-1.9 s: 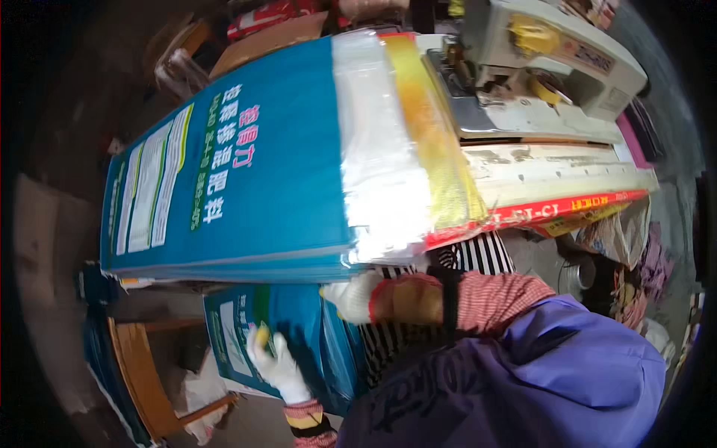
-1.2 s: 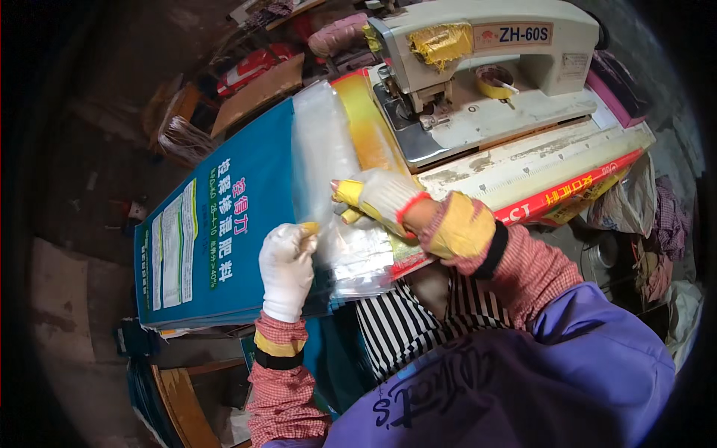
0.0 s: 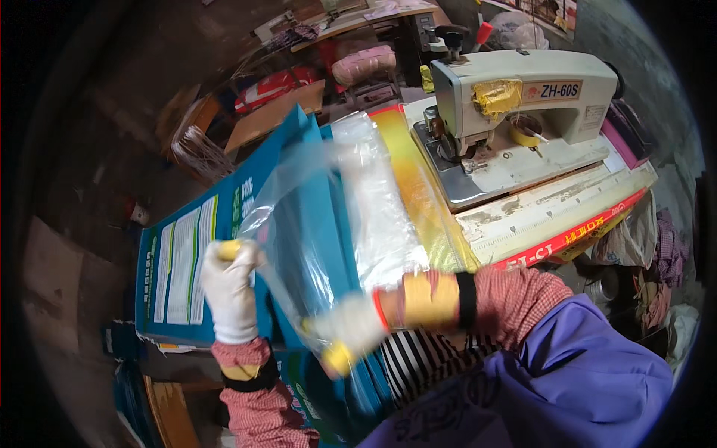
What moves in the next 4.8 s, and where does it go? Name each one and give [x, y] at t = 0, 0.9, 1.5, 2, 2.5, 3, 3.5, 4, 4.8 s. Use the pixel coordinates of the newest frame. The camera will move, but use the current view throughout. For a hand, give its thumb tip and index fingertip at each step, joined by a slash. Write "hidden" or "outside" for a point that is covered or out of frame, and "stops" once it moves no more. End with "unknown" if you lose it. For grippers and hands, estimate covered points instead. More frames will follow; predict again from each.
teal fertilizer bag with clear liner: [263, 230] [262, 284] [262, 293] [269, 253] [325, 280] [331, 279] [317, 321] [386, 309] [387, 306]
left hand: [253, 246]/[247, 248] [387, 416]/[379, 410] [349, 250]/[352, 240] [334, 51]/[330, 48] [371, 44]/[365, 44] [392, 42]/[385, 40] [372, 74]/[369, 75] [409, 151]/[419, 140] [422, 166]/[425, 164]
right hand: [333, 371]/[331, 335] [317, 206]/[317, 205] [293, 291]/[294, 276] [318, 310]/[332, 312] [447, 296]/[439, 273] [487, 251]/[483, 244] [441, 252]/[435, 238] [510, 289]/[502, 287] [523, 298]/[518, 299]

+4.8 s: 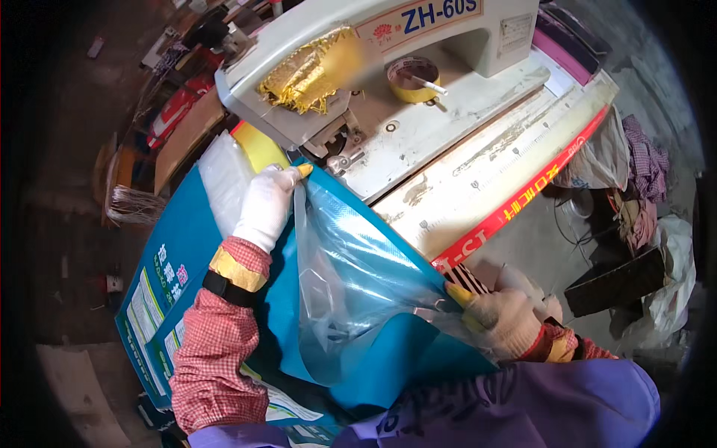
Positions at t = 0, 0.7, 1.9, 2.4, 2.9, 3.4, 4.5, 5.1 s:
teal fertilizer bag with clear liner: [325, 325] [295, 267] [267, 251] [241, 216] [243, 138] [197, 203] [213, 217] [208, 218]
left hand: [294, 178]/[300, 172] [232, 145]/[232, 135] [418, 415]/[406, 411] [233, 311]/[212, 291] [388, 309]/[362, 286] [369, 343]/[353, 338] [393, 358]/[397, 338] [361, 284]/[357, 280]
right hand: [456, 303]/[455, 298] [330, 207]/[329, 204] [328, 235]/[331, 234] [312, 215]/[322, 207] [332, 185]/[326, 179] [324, 194]/[324, 202] [260, 224]/[265, 216] [323, 208]/[333, 205]

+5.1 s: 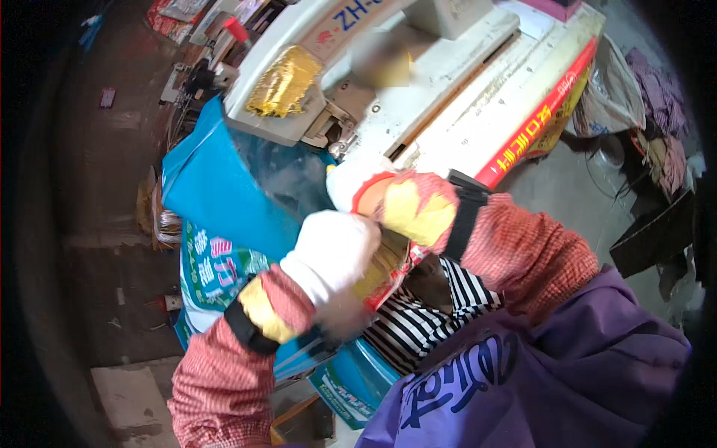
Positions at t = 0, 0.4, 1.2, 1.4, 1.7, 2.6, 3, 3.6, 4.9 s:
teal fertilizer bag with clear liner: [235, 213] [171, 205] [189, 280] [209, 277] [226, 301] [264, 341] [240, 350] [280, 352] [285, 367]
left hand: [366, 249]/[363, 246] [294, 196]/[293, 199] [247, 308]/[216, 294] [246, 314]/[240, 304] [253, 362]/[246, 352] [269, 242]/[275, 233] [293, 199]/[297, 211] [322, 418]/[327, 405] [296, 427]/[303, 419]
right hand: [335, 190]/[346, 187] [322, 212]/[312, 174] [262, 194]/[271, 179] [330, 253]/[307, 238] [335, 354]/[325, 361] [380, 307]/[368, 297] [341, 337]/[327, 332] [366, 353]/[351, 353] [353, 246]/[341, 235]

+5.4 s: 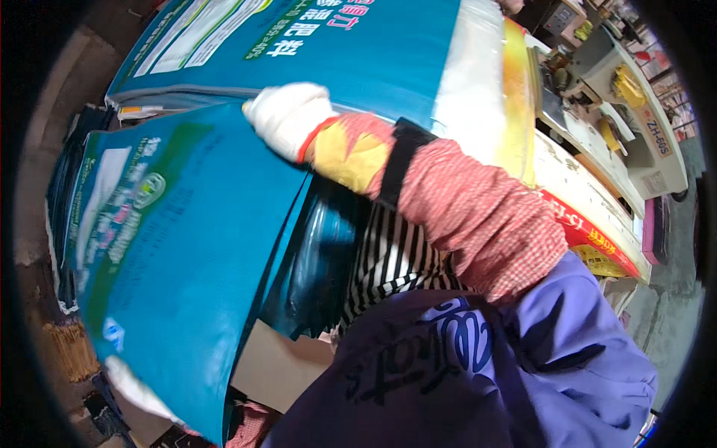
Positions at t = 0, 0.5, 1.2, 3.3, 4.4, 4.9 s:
teal fertilizer bag with clear liner: [174, 241] [250, 253] [227, 239] stops
teal fertilizer bag with clear liner: [314, 39] [314, 39] [314, 39] [327, 14] [328, 28] [331, 62]
left hand: [146, 370]/[116, 353] [258, 328]/[261, 336] [247, 212]/[235, 202] [390, 4]/[389, 9] [363, 252]/[366, 249] [509, 11]/[536, 12]
right hand: [261, 120]/[261, 118] [307, 187]/[311, 188] [359, 222]/[355, 213] [440, 53]/[447, 71] outside/[447, 7] [394, 25]/[400, 15]

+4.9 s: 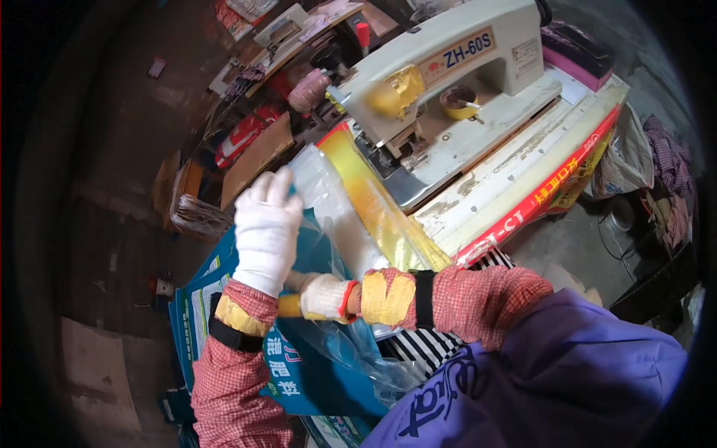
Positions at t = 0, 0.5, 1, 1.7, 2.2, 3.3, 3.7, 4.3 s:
teal fertilizer bag with clear liner: [286, 336] [289, 334] [310, 289] [315, 242] [335, 308] [387, 282] [367, 252] [329, 234]
left hand: [295, 222]/[299, 198] [258, 205]/[261, 189] [264, 103]/[261, 105] [283, 116]/[281, 118] [304, 112]/[299, 116] [371, 169]/[369, 167] [320, 125]/[322, 112] [487, 327]/[453, 293]
right hand: [278, 315]/[279, 280] [284, 309]/[286, 300] [405, 291]/[409, 287] [395, 258]/[391, 247] [363, 263]/[364, 259] [484, 260]/[482, 269] [412, 191]/[408, 187] [410, 194]/[386, 179]

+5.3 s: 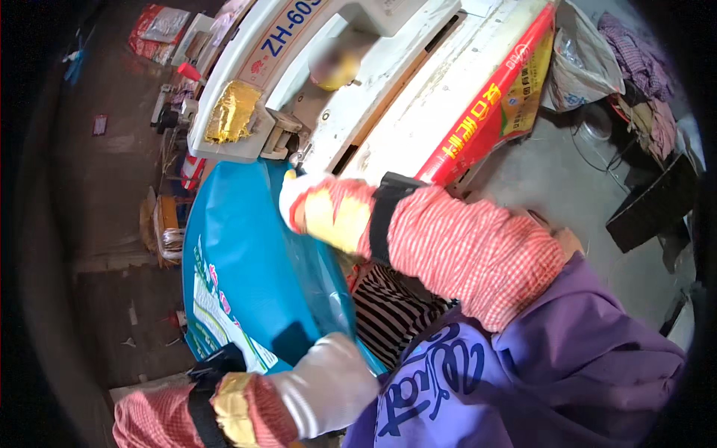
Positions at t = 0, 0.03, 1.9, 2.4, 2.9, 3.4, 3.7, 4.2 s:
teal fertilizer bag with clear liner: [252, 263] [248, 263] [250, 232] [217, 245] [221, 269] [218, 224] [239, 233] [251, 245]
left hand: [339, 393]/[324, 387] [352, 390]/[336, 382] [348, 332]/[337, 328] [255, 333]/[252, 320] [350, 319]/[339, 314] [252, 269]/[246, 264] [386, 283]/[376, 283] [296, 226]/[290, 231]
right hand: [307, 205]/[309, 201] [302, 210]/[305, 203] [207, 313]/[211, 302] [328, 199]/[315, 210] [362, 225]/[356, 227] [342, 177]/[343, 173] [344, 180]/[346, 176] [328, 223]/[330, 191]

